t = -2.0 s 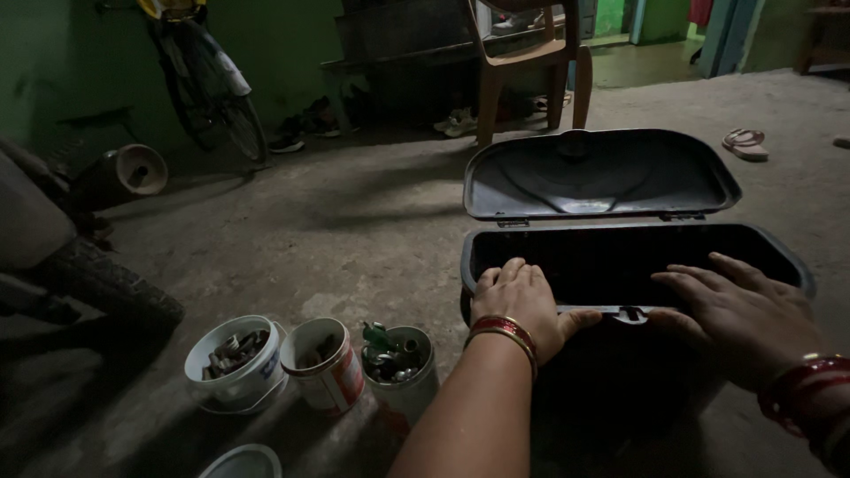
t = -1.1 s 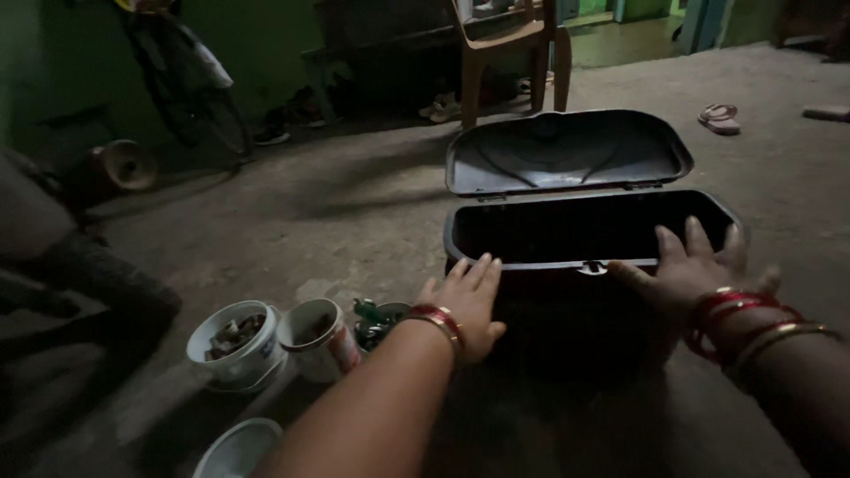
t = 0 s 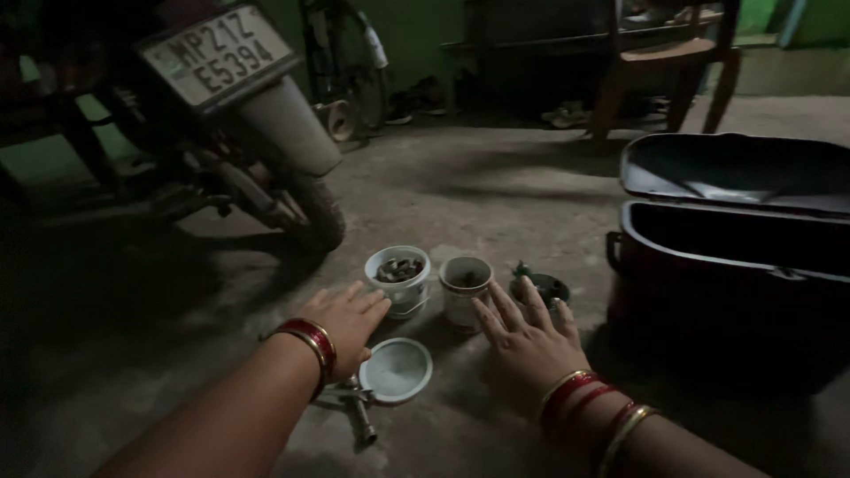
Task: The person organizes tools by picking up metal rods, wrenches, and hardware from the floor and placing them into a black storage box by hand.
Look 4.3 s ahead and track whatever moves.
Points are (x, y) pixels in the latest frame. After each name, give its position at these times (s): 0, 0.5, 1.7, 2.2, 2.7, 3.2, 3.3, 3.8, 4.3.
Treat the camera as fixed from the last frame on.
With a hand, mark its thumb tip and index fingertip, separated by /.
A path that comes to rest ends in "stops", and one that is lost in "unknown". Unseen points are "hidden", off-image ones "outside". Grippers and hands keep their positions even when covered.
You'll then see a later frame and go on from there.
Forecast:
thin long metal socket rod: (340, 393) (340, 393) (340, 393) (321, 391) (321, 406) (327, 383) (321, 380) (424, 389) (549, 331)
left hand: (366, 354)/(385, 304) (311, 390)/(323, 339) (349, 384)/(339, 352) (345, 388)/(342, 379) (350, 392)/(352, 395) (345, 399)/(350, 394) (347, 390)/(349, 390) (370, 386)/(371, 390) (487, 340)/(495, 339)
right hand: (499, 348)/(474, 293) (360, 410)/(362, 343) (346, 395)/(359, 369) (348, 395)/(359, 373) (348, 408)/(353, 388) (358, 410)/(365, 402) (360, 405)/(364, 402) (458, 398)/(460, 394) (618, 359)/(613, 332)

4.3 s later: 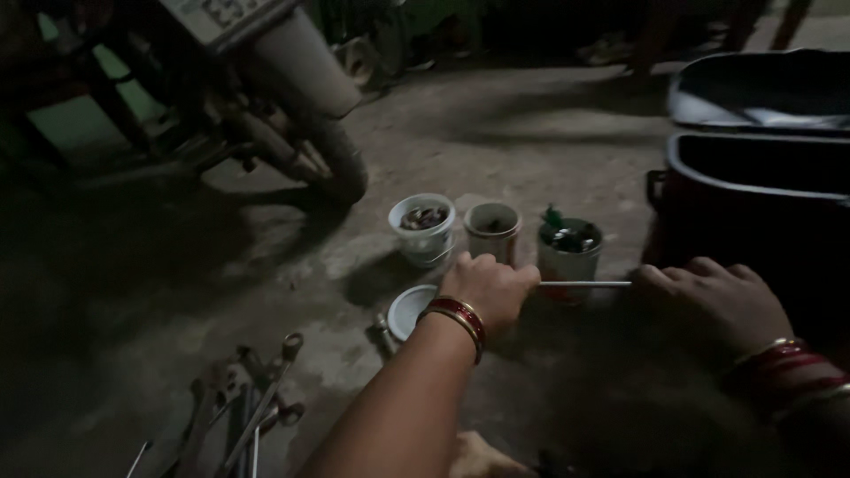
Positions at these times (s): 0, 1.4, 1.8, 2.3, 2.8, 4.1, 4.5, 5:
thin long metal socket rod: (579, 283) (826, 177) (799, 184) (795, 187) hidden hidden hidden hidden
left hand: (513, 292)/(522, 291) (761, 175)/(770, 176) (786, 186)/(741, 180) (773, 229)/(731, 187) (761, 240)/(742, 178) (686, 255)/(677, 197) (562, 281)/(563, 220) (376, 338)/(378, 282)
right hand: (658, 310)/(653, 282) outside outside (849, 187)/outside outside/(833, 199) (849, 219)/outside (685, 260)/(716, 193) (492, 326)/(491, 264)

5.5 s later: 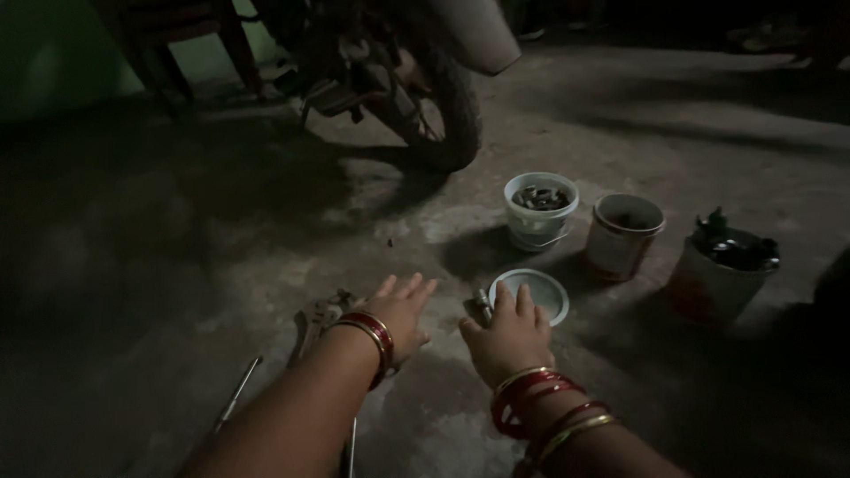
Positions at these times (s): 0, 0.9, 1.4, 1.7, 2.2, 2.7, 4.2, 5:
short thick metal socket wrench: (485, 307) (485, 307) (485, 305) (486, 304) (534, 313) (661, 313) outside outside
left hand: (426, 339)/(431, 282) (507, 304)/(500, 305) (509, 314)/(503, 310) (483, 312)/(476, 308) (512, 322)/(518, 315) (636, 322)/(646, 313) outside outside
right hand: (463, 322)/(502, 284) (493, 314)/(526, 296) (496, 314)/(529, 298) (506, 315)/(532, 299) (527, 340)/(532, 298) (699, 329)/(686, 302) outside outside

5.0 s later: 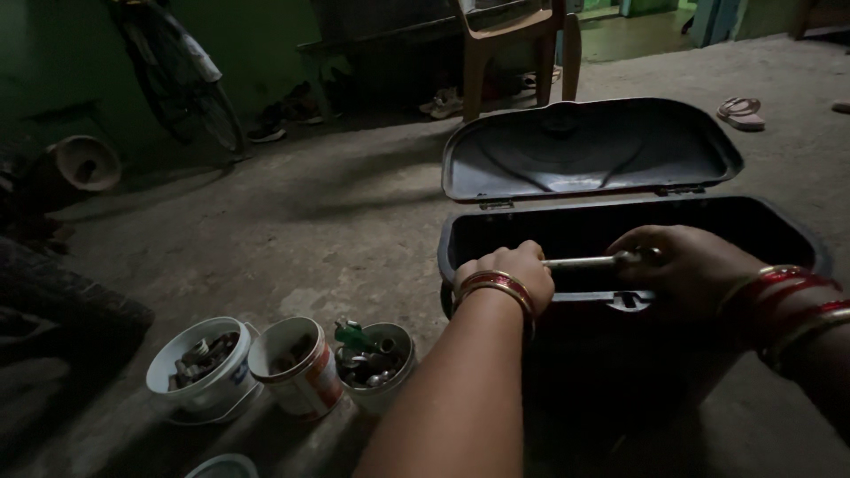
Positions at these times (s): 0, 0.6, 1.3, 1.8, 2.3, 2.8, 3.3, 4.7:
left hand: (542, 268)/(536, 268) (525, 276)/(535, 228) (599, 285)/(553, 237) (602, 290)/(562, 238) (579, 323)/(547, 244) outside/(457, 381) outside outside
right hand: (615, 276)/(613, 260) (685, 265)/(708, 231) (609, 282)/(622, 246) (615, 312)/(605, 246) (613, 302)/(629, 248) (575, 371)/(615, 293) outside/(266, 466) outside

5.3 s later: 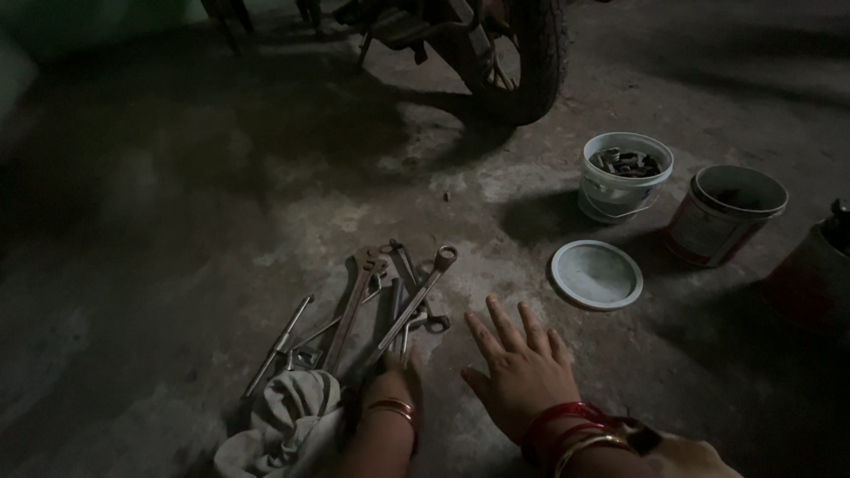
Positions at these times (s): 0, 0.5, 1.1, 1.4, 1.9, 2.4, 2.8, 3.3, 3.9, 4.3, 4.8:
long red-handled metal rod: (405, 339) (405, 339) (461, 407) (475, 397) (501, 387) (579, 330) outside outside outside outside outside
left hand: (409, 356)/(396, 366) (411, 366)/(422, 332) (428, 307)/(396, 296) (485, 294)/(428, 298) (517, 245)/(493, 217) (642, 231)/(621, 233) (741, 301)/(709, 294) outside outside outside outside
right hand: (463, 371)/(469, 312) (465, 371)/(473, 319) (475, 359)/(492, 311) (484, 349)/(505, 304) (503, 334)/(534, 280) (590, 290)/(589, 277) outside outside outside outside outside

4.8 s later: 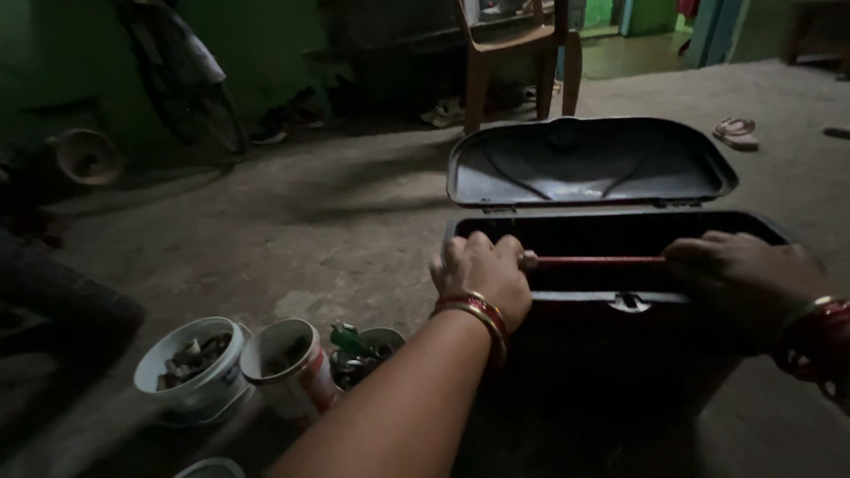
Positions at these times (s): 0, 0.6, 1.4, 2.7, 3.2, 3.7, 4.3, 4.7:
long red-handled metal rod: (622, 260) (633, 255) hidden (623, 263) (635, 281) hidden hidden hidden
left hand: (525, 259)/(524, 260) (567, 275)/(528, 248) (567, 288)/(520, 265) (559, 282)/(524, 265) (565, 284)/(526, 309) (563, 285)/(530, 313) (573, 277)/(520, 322) (574, 279)/(518, 320)
right hand: (684, 283)/(675, 257) (673, 270)/(674, 249) (678, 297)/(667, 286) (707, 277)/(682, 265) (699, 282)/(737, 241) (687, 263)/(689, 266) (690, 254)/(693, 258) (660, 298)/(665, 294)

